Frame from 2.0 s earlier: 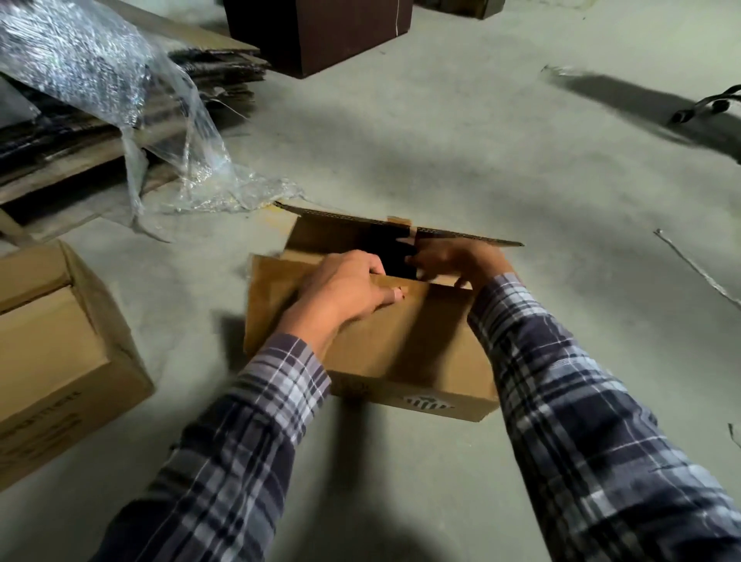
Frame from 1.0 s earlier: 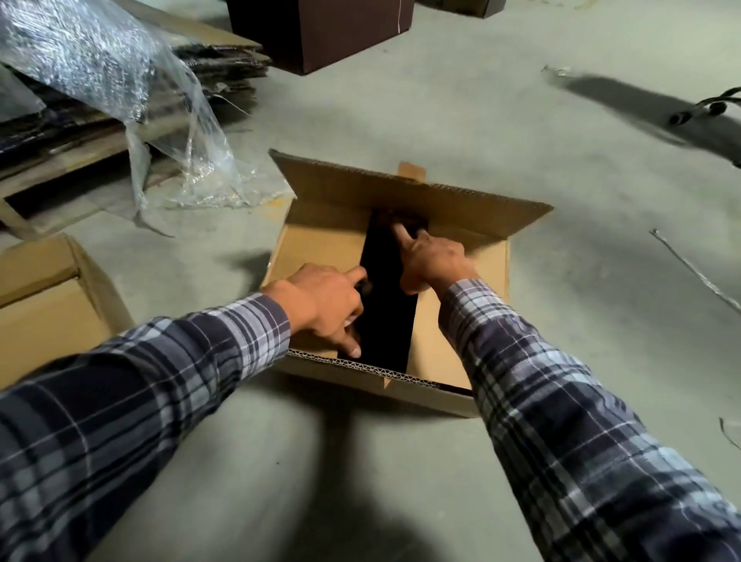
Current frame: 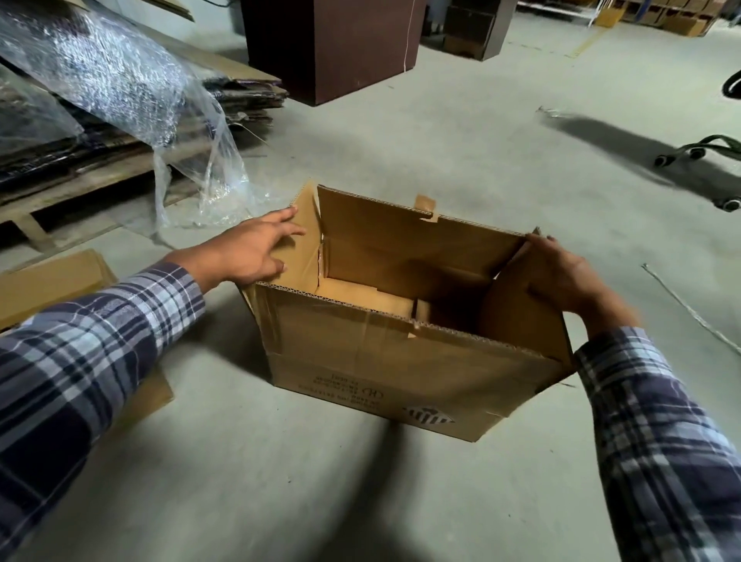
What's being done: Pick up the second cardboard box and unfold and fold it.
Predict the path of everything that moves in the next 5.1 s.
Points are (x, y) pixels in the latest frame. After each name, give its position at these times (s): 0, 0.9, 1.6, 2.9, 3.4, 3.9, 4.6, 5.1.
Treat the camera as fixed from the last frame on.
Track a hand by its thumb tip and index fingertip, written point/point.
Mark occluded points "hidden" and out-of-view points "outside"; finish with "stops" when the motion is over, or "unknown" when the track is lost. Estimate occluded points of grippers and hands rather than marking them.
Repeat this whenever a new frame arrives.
brown cardboard box with hazard label: (403, 322) (418, 301) (422, 352) (468, 339) (481, 328) stops
left hand: (285, 268)/(306, 227) (220, 178)/(254, 202) (329, 233)/(337, 271) (339, 324)/(352, 284) (350, 301)/(349, 256) (352, 284)/(352, 265) (330, 285)/(338, 245) (344, 271)/(332, 237)
right hand: (536, 289)/(538, 244) (339, 231)/(354, 202) (481, 243)/(488, 254) (386, 305)/(405, 223) (383, 289)/(400, 221) (381, 288)/(399, 223) stops

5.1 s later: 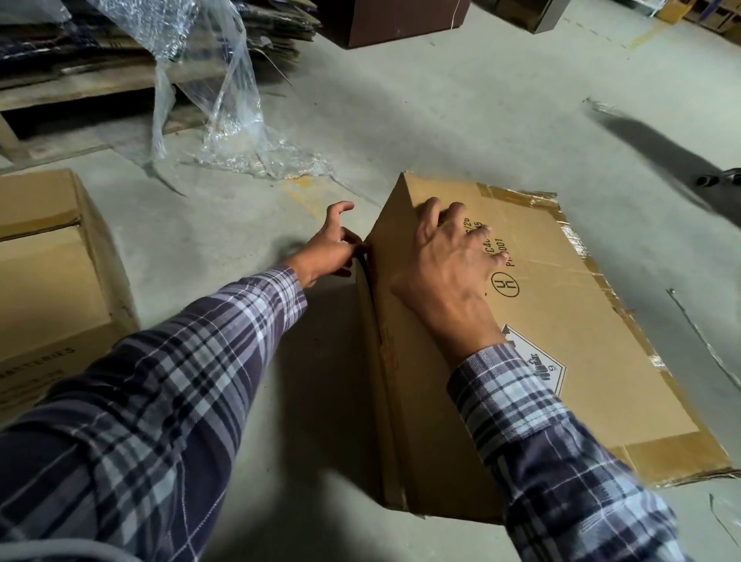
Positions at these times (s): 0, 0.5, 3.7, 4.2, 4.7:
brown cardboard box with hazard label: (518, 342) (510, 336) (441, 360) (438, 348) (435, 335)
left hand: (362, 247)/(354, 205) (362, 271)/(380, 211) unknown
right hand: (401, 277)/(437, 202) (401, 270)/(442, 202) (324, 164)/(369, 185) (315, 168)/(364, 178) (343, 187)/(390, 180)

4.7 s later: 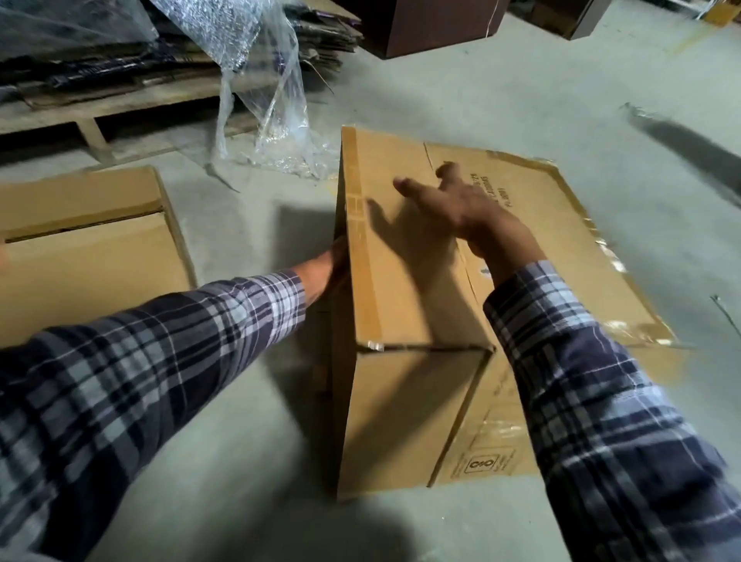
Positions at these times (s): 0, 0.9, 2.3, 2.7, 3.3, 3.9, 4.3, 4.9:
brown cardboard box with hazard label: (475, 319) (424, 329) outside hidden hidden hidden outside outside
left hand: (340, 241)/(336, 249) (356, 331)/(320, 296) unknown
right hand: (398, 178)/(437, 174) (503, 381)/(564, 389) unknown

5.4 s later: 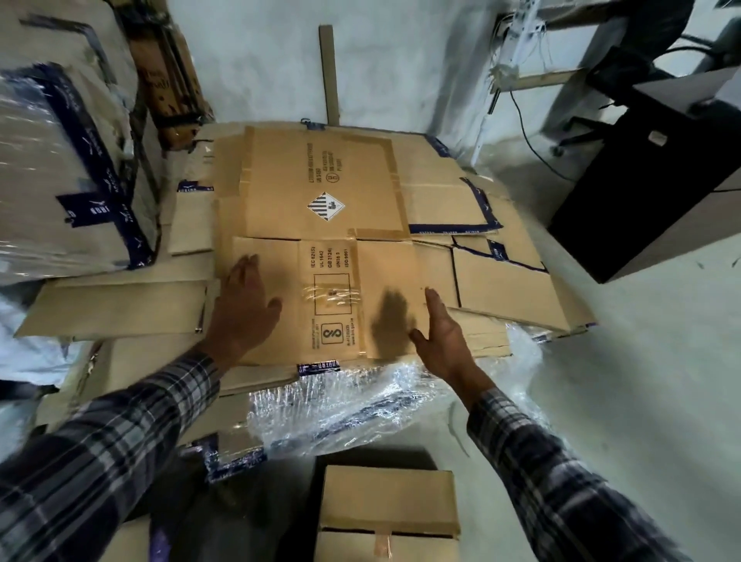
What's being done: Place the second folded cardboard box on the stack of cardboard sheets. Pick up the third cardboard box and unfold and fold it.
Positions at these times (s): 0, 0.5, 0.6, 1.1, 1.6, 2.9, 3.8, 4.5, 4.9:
brown cardboard box with hazard label and white sticker: (388, 518) (388, 518) (388, 518) (388, 518) (388, 518) outside outside stops
left hand: (277, 302)/(252, 258) (342, 407)/(327, 364) (344, 429)/(333, 384) (347, 539)/(337, 500) (356, 545)/(335, 518) outside/(500, 514) outside/(578, 558) outside outside
right hand: (411, 332)/(432, 291) (471, 415)/(494, 372) (473, 436)/(497, 393) (472, 530)/(494, 489) (450, 560)/(477, 534) outside outside outside outside

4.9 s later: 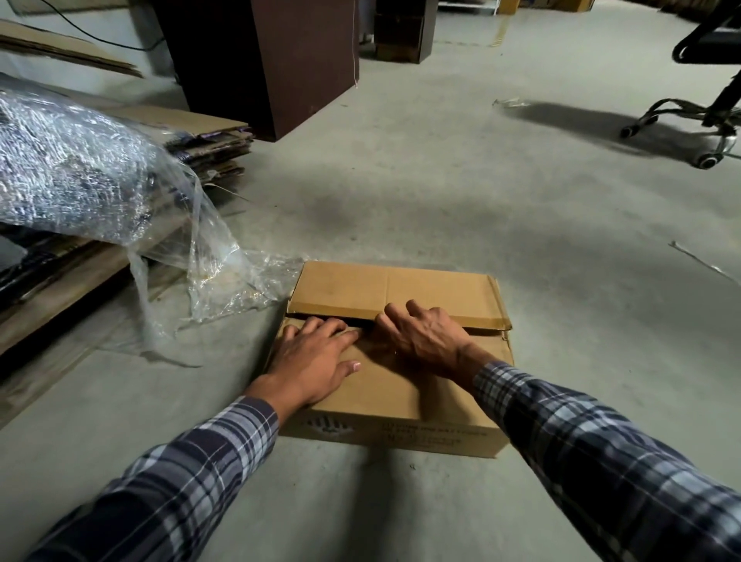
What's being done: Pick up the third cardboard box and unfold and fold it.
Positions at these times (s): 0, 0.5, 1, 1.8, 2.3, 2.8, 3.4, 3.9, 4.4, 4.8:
brown cardboard box with hazard label and white sticker: (394, 353) (393, 358) (397, 361) (396, 364) (393, 376) (390, 362) (376, 363) (384, 365) (374, 366) (385, 386)
left hand: (362, 358)/(360, 323) (361, 360)/(359, 325) (360, 361)/(358, 324) (375, 359)/(348, 352) (340, 424)/(373, 388) (385, 401)/(352, 386) (282, 365)/(271, 360) (264, 363)/(256, 359) (283, 347)/(275, 324) (281, 317)/(261, 274)
right hand: (388, 343)/(385, 318) (400, 326)/(405, 315) (402, 334)/(409, 303) (396, 303)/(390, 292) (427, 316)/(384, 277) (411, 314)/(370, 278) (402, 372)/(412, 359) (509, 317)/(489, 265) (326, 340)/(348, 332) (212, 501)/(289, 420)

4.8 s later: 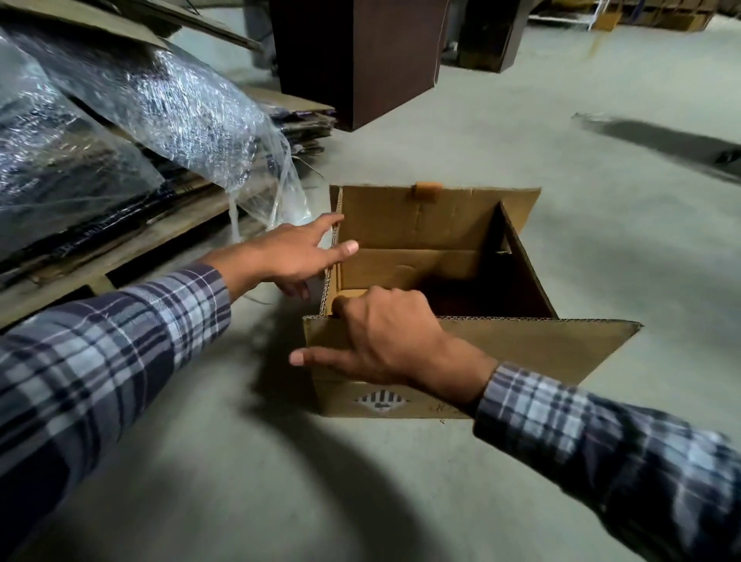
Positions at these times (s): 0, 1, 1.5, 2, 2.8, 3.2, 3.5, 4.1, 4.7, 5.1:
brown cardboard box with hazard label and white sticker: (440, 311) (488, 280) (585, 325) (605, 313) (536, 300) (488, 282) (480, 283) (495, 279) (498, 261) (495, 257)
left hand: (361, 243)/(345, 213) (359, 204)/(337, 221) (471, 219)/(436, 177) (482, 215)/(477, 188) (481, 270)/(487, 241) (412, 252)/(437, 179) (410, 238)/(429, 201) (404, 291)/(400, 294) (395, 287)/(425, 274) (390, 281)/(399, 281)
right hand: (298, 354)/(355, 325) (692, 161)/(655, 224) unknown

